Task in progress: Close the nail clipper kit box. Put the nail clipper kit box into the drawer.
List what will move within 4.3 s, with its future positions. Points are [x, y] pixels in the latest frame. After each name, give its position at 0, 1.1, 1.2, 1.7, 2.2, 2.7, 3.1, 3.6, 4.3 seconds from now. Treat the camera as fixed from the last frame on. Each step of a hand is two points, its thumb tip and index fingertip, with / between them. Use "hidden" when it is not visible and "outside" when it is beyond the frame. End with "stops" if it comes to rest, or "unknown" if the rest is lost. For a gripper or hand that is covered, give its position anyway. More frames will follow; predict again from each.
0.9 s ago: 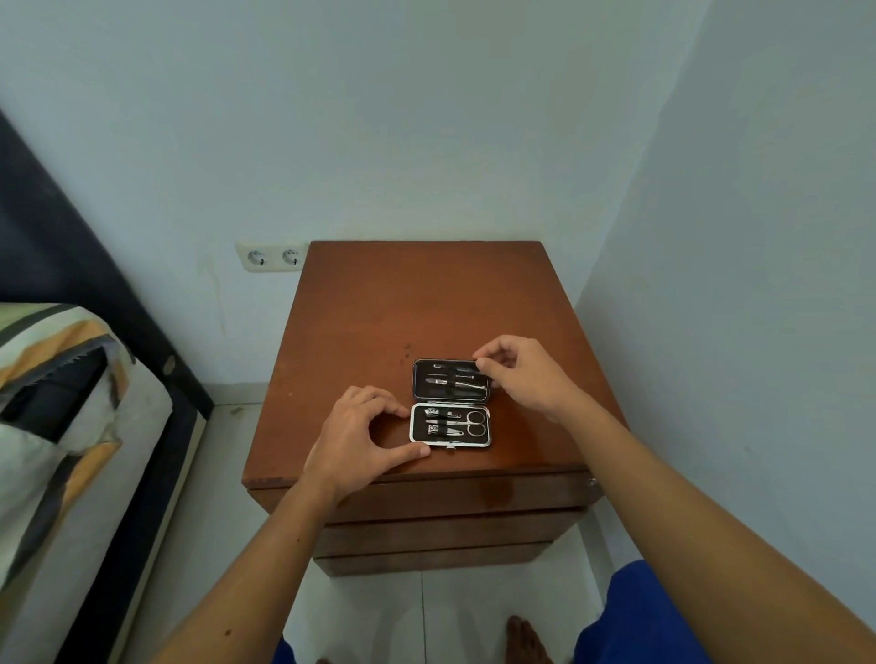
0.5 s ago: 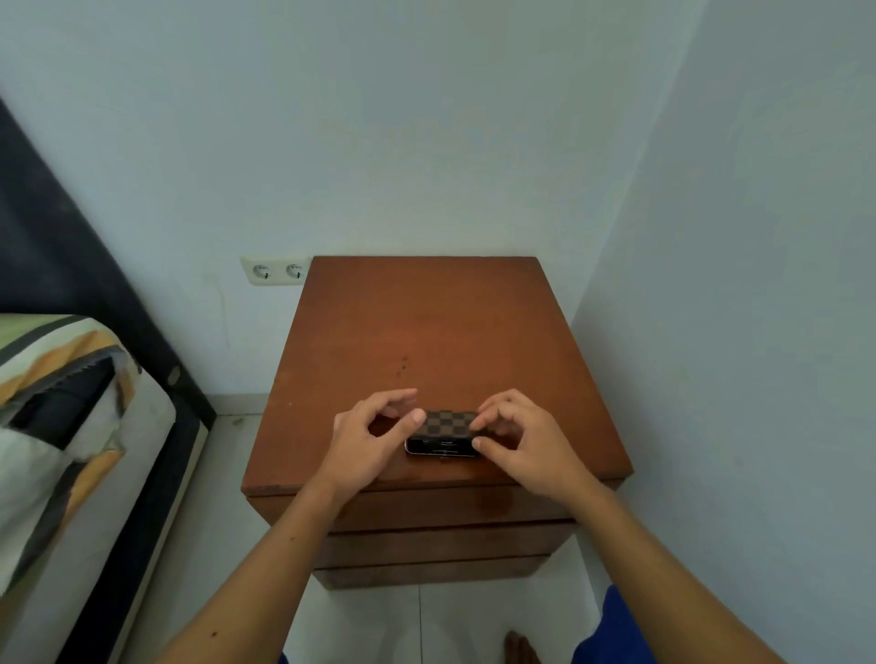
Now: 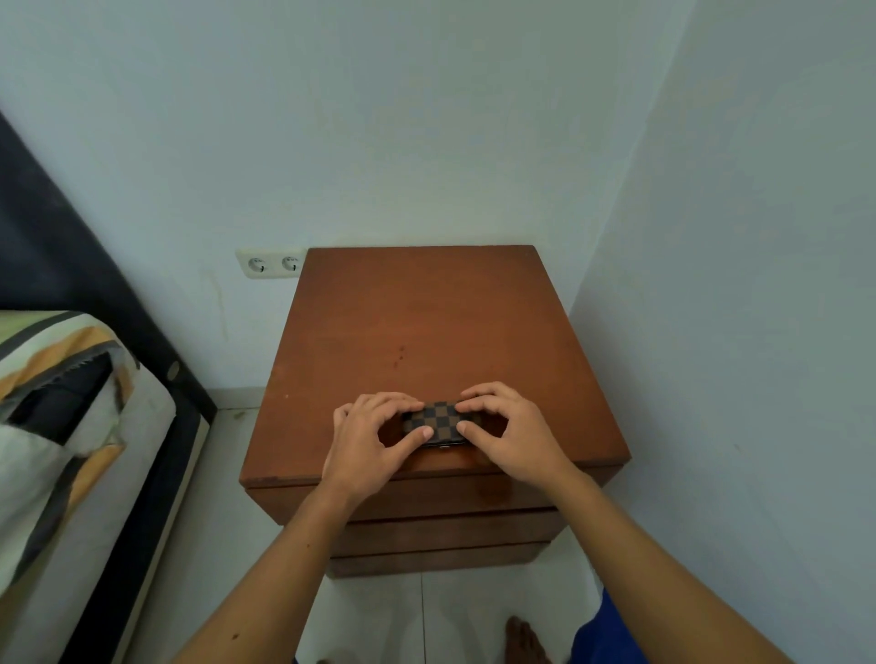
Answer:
checkered nail clipper kit box: [438, 423] [441, 424] [441, 424] [441, 424] [441, 424] [441, 424] [441, 424] [436, 423] [429, 542]
brown wooden drawer: [433, 494] [433, 494] [440, 499] [440, 517] [445, 578] [437, 608] stops
left hand: [430, 426]/[421, 406] [325, 455]/[267, 427] [325, 463]/[253, 437] [292, 505]/[250, 491] [268, 626]/[229, 596] [253, 632]/[214, 606] [347, 473]/[329, 441] [392, 413]/[375, 376] [391, 414]/[375, 377]
right hand: [462, 423]/[457, 409] [547, 447]/[602, 397] [560, 452]/[647, 417] [568, 486]/[610, 475] [598, 578]/[645, 560] [600, 596]/[663, 551] [486, 494]/[506, 431] [458, 444]/[450, 397] [450, 571]/[434, 510]

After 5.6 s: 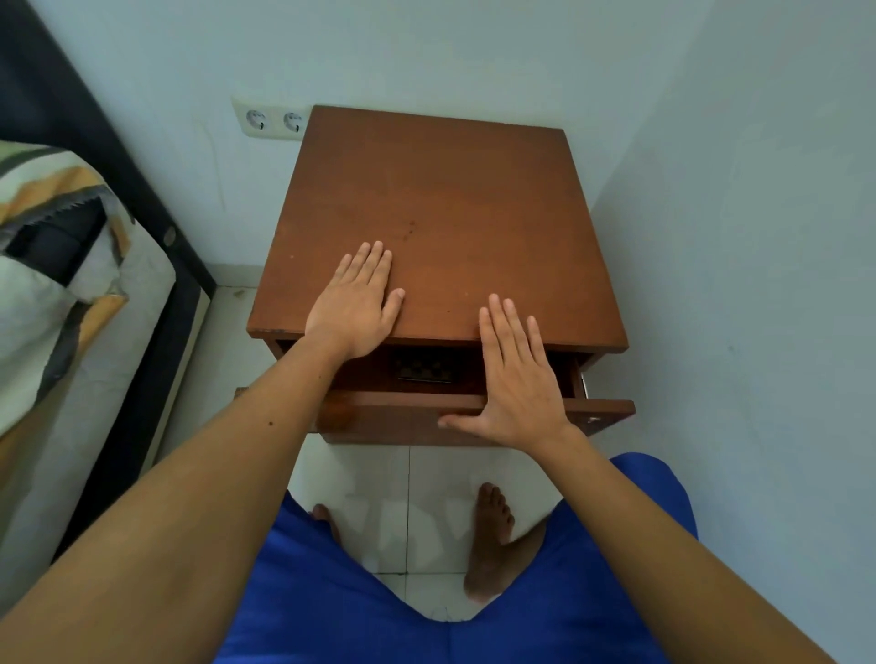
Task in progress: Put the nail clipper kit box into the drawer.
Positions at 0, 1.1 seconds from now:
brown wooden drawer: [430, 412] [432, 366]
right hand: [435, 419]/[489, 311] [445, 295]/[478, 254]

